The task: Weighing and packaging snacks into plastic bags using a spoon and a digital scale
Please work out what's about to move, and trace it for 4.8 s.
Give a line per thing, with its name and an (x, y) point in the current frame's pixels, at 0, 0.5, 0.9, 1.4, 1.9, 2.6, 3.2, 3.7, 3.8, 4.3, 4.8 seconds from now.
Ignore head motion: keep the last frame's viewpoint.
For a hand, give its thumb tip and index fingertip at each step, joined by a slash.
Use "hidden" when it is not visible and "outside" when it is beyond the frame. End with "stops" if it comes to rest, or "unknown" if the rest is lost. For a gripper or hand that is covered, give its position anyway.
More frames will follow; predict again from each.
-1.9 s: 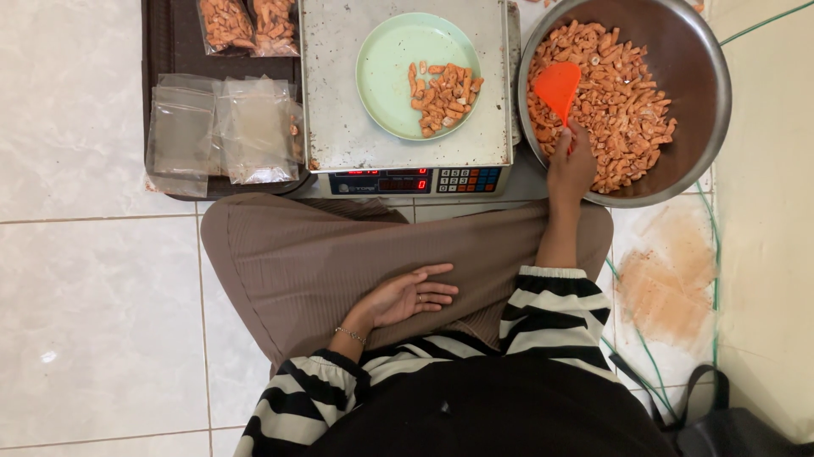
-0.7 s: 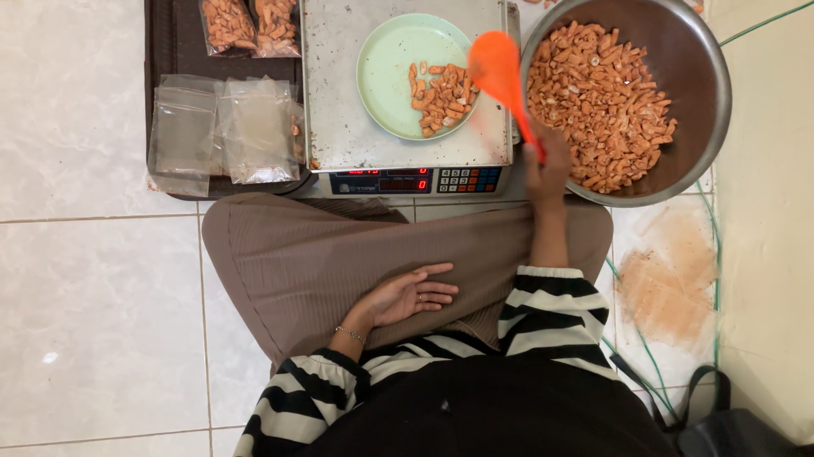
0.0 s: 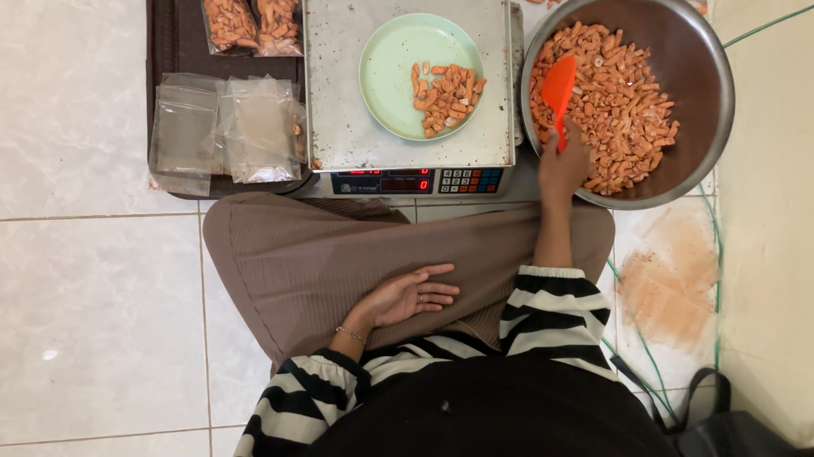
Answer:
orange plastic spoon: (560, 94) (557, 92) (558, 87) (549, 68) (595, 80) (553, 102) (565, 94) (484, 94) (491, 90) (557, 103) (550, 98)
right hand: (555, 130)/(565, 120) (564, 129)/(562, 119) (571, 127)/(563, 118) (557, 137)/(558, 111) (567, 131)/(589, 115) (563, 136)/(561, 126) (580, 135)/(572, 128) (515, 149)/(514, 125) (514, 147)/(518, 121) (562, 136)/(568, 127) (563, 136)/(560, 124)

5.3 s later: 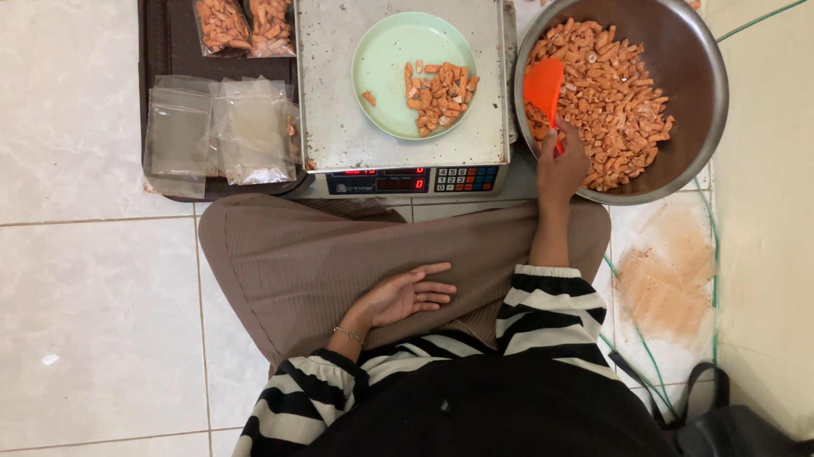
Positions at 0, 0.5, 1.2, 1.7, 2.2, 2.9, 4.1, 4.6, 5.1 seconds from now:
orange plastic spoon: (547, 94) (548, 90) (498, 83) (537, 72) (558, 97) (562, 96) (490, 88) (564, 72) (553, 89)
right hand: (553, 131)/(555, 118) (562, 130)/(557, 118) (532, 140)/(528, 118) (539, 134)/(548, 115) (555, 130)/(561, 120) (575, 128)/(568, 126) (525, 143)/(518, 120) (559, 131)/(570, 112) (549, 129)/(560, 115)

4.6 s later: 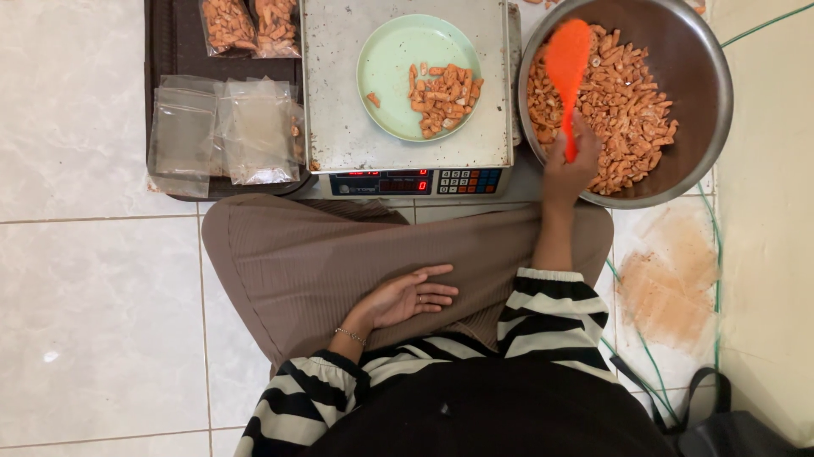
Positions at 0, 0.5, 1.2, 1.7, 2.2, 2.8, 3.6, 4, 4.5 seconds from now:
orange plastic spoon: (567, 75) (556, 91) (559, 87) (528, 72) (587, 96) (550, 97) (547, 90) (557, 90) (545, 89)
right hand: (562, 133)/(572, 115) (552, 131)/(563, 118) (577, 130)/(567, 121) (545, 141)/(547, 112) (569, 132)/(585, 121) (560, 133)/(558, 122) (555, 131)/(556, 115) (578, 132)/(567, 120) (551, 132)/(555, 117)

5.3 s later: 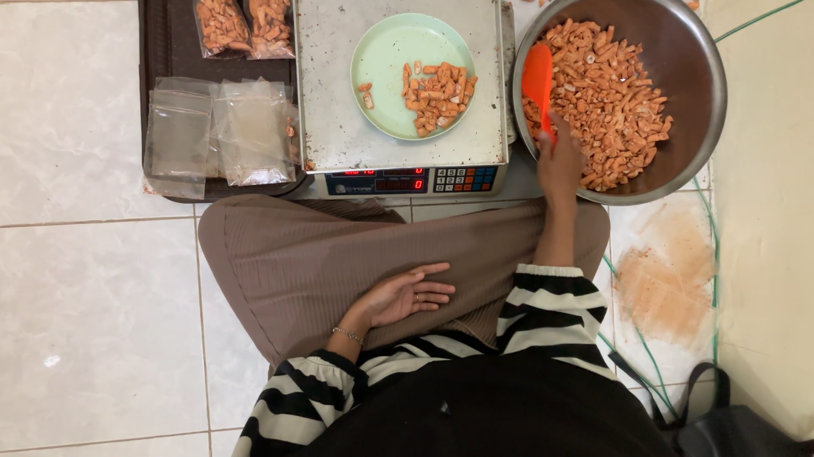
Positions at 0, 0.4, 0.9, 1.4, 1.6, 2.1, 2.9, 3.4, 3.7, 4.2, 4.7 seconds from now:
orange plastic spoon: (539, 83) (550, 90) (543, 91) (551, 92) (543, 89) (545, 94) (578, 74) (549, 94) (546, 93) (558, 82) (530, 64)
right hand: (545, 127)/(551, 111) (574, 127)/(565, 117) (557, 132)/(556, 119) (581, 128)/(567, 120) (557, 129)/(556, 114) (571, 131)/(563, 121) (562, 124)/(575, 105) (558, 129)/(559, 119) (565, 130)/(558, 118) (582, 128)/(569, 115) (546, 134)/(548, 106)

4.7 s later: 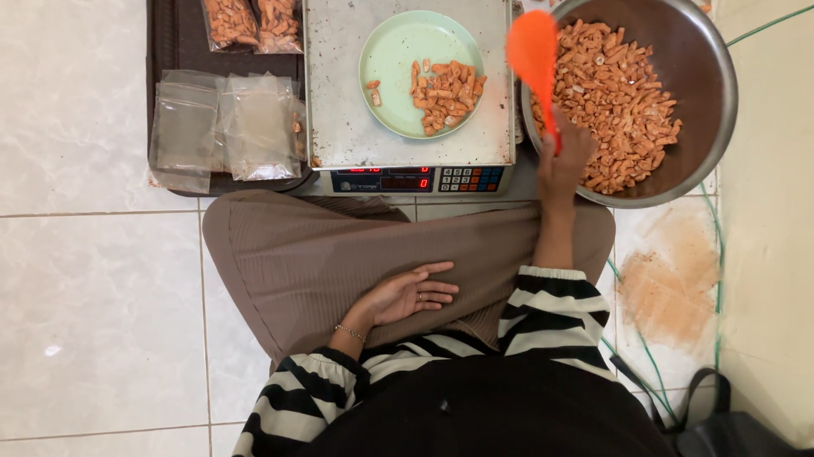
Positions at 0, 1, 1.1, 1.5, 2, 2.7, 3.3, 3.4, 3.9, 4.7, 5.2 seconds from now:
orange plastic spoon: (537, 66) (553, 97) (551, 97) (556, 91) (566, 71) (572, 104) (570, 102) (569, 104) (578, 83) (588, 95) (554, 95)
right hand: (551, 136)/(554, 108) (556, 140)/(563, 122) (558, 139)/(563, 122) (569, 135)/(566, 119) (580, 135)/(577, 113) (564, 138)/(576, 127) (567, 137)/(572, 125) (571, 135)/(573, 125) (593, 134)/(586, 118) (576, 136)/(587, 121) (574, 133)/(567, 123)

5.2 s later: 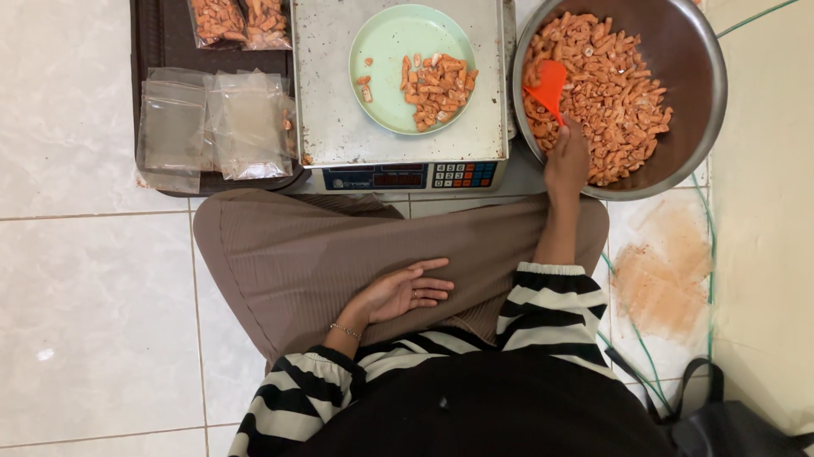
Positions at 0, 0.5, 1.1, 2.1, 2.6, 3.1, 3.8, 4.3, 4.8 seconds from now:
orange plastic spoon: (548, 90) (563, 86) (549, 90) (505, 76) (493, 86) (551, 83) (553, 86) (521, 66) (493, 85)
right hand: (568, 128)/(562, 119) (574, 127)/(572, 111) (568, 128)/(561, 116) (542, 137)/(530, 112) (519, 145)/(517, 115) (548, 128)/(557, 109) (575, 129)/(566, 117) (547, 138)/(542, 111) (508, 146)/(513, 119)

